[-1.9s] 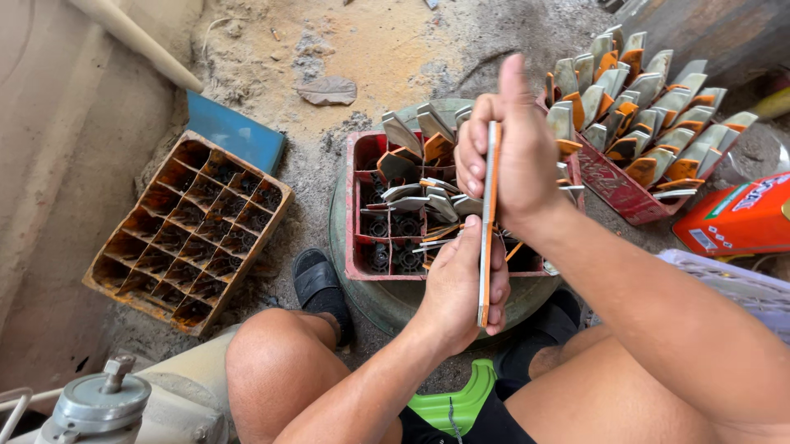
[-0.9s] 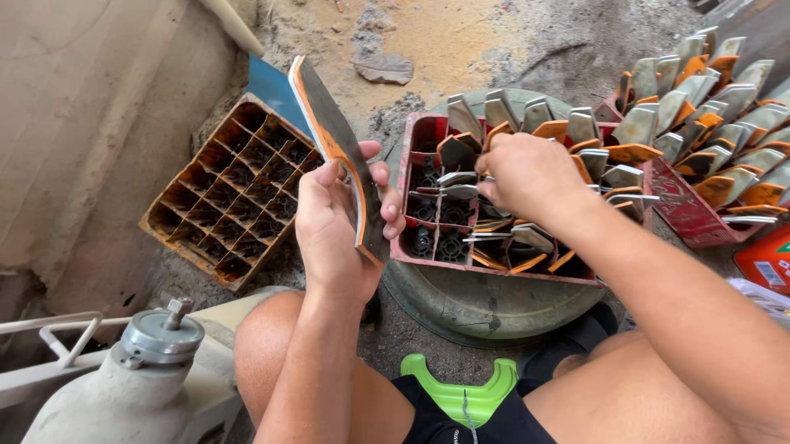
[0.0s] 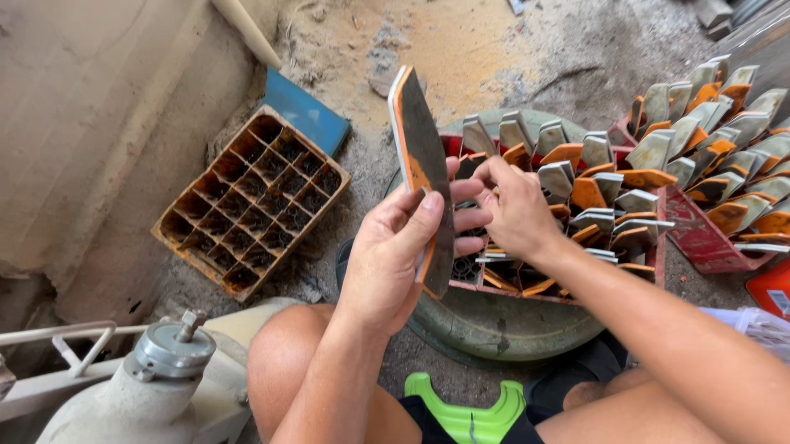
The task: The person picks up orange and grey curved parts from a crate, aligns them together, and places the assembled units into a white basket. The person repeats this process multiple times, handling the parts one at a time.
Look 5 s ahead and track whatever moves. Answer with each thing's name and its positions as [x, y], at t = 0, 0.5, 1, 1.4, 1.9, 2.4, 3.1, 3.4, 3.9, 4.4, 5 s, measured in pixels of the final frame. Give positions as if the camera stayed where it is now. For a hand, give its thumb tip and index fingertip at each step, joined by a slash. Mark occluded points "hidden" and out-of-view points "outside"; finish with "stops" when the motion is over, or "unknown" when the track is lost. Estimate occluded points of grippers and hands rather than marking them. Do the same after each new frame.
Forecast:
orange and grey layered curved part: [422, 179] [446, 184] [440, 182] [517, 204] [532, 208] [540, 212] [546, 216] [535, 227] [539, 228] [543, 222] [553, 213]
grey curved part: hidden hidden [571, 190] [574, 198] [567, 212] [556, 213] [557, 217] [543, 228] [549, 229] [551, 223] [563, 214]
left hand: [435, 198]/[454, 166] [455, 198]/[469, 170] [452, 195]/[460, 168] [516, 226]/[514, 189] [531, 227]/[529, 192] [537, 230]/[532, 194] [548, 231]/[551, 206] [541, 230]/[549, 226] [544, 229]/[551, 225] [554, 244]/[554, 243] [517, 205]/[552, 226]
right hand: [475, 192]/[477, 184] [445, 207]/[444, 188] [549, 130]/[534, 79] [588, 170]/[572, 101] [567, 192]/[565, 120] [563, 188]/[558, 123] [565, 172]/[560, 119] [544, 232]/[545, 114] [546, 221]/[540, 129] [540, 212]/[546, 127] [550, 207]/[566, 111]

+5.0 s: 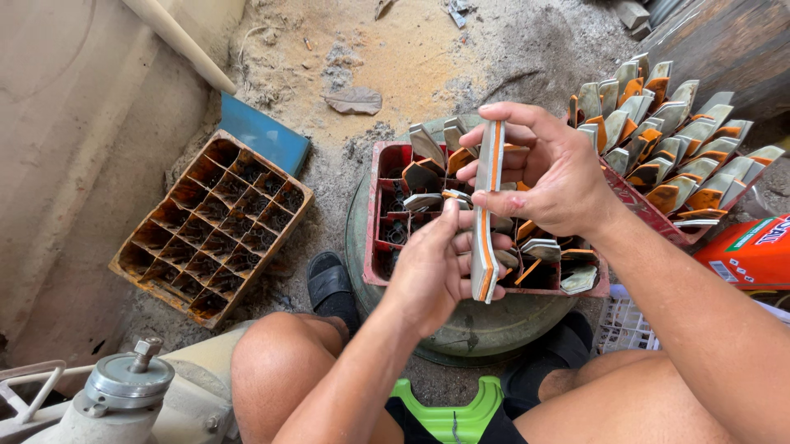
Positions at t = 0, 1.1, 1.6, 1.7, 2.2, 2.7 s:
orange and grey layered curved part: [485, 210] [497, 241] [488, 191] [485, 197] [441, 173] outside
grey curved part: [494, 210] [505, 242] [497, 191] [494, 197] [446, 168] outside
left hand: [453, 205]/[490, 222] [479, 224]/[503, 267] [452, 198]/[472, 243] [459, 187]/[482, 229] [440, 190]/[473, 208] [511, 328]/[489, 316]
right hand: [480, 205]/[481, 114] [541, 119]/[505, 201] [557, 73]/[498, 149] [543, 57]/[494, 143] [483, 194]/[484, 194] outside

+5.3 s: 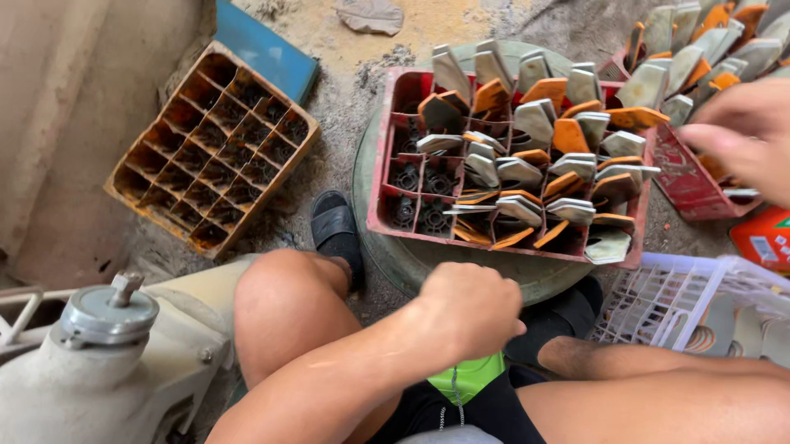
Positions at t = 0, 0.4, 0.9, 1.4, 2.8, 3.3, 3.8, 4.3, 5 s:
grey curved part: [439, 143] [439, 143] [439, 143] [447, 142] [417, 109] [520, 40] [566, 134] [537, 123] [573, 139]
orange curved part: [442, 112] [442, 112] [442, 112] [442, 112] [442, 112] [442, 112] [460, 81] [508, 122] [549, 134]
left hand: [523, 331]/[495, 308] [476, 302]/[473, 306] [418, 187]/[412, 160] [429, 201]/[416, 136] [346, 102]/[382, 104] [411, 71]/[403, 59] [440, 64]/[421, 67] [498, 95]/[497, 86] [539, 165]/[534, 123]
right hand: [650, 143]/[663, 128] [466, 143]/[464, 133] [450, 136]/[439, 120] [453, 131]/[430, 130] [401, 37]/outside [487, 74]/[517, 10] [537, 146]/[558, 73] [497, 156]/[535, 71] [580, 131]/[563, 70]

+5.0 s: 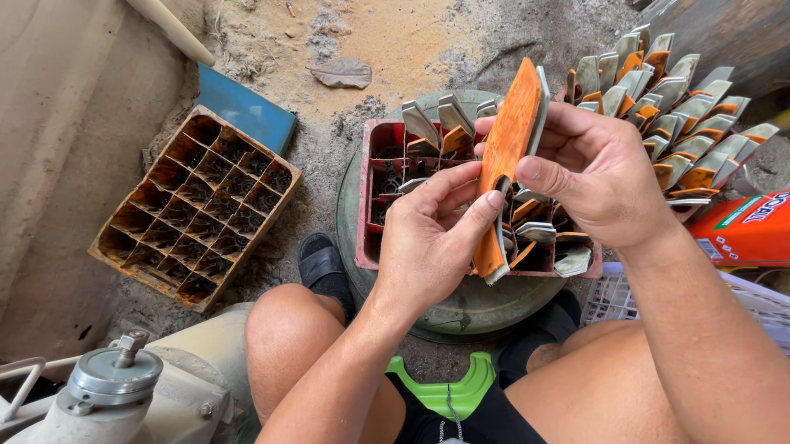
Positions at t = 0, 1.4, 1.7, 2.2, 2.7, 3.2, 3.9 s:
grey curved part: [523, 170] [518, 195] [530, 196] [535, 191] [537, 187] [546, 213] [550, 227]
orange curved part: [504, 166] [511, 194] [521, 193] [526, 190] [531, 186] [538, 210] [542, 223]
left hand: [496, 197]/[487, 161] [511, 210]/[511, 196] [518, 213]/[514, 197] [524, 220]/[529, 208] [528, 239]/[527, 222] [506, 201]/[526, 252] [508, 211]/[522, 261]
right hand: [523, 167]/[502, 118] [512, 193]/[520, 79] [530, 160]/[512, 104] [534, 163]/[520, 119] [528, 167]/[527, 118] [623, 95]/[551, 155] [635, 90]/[570, 177]

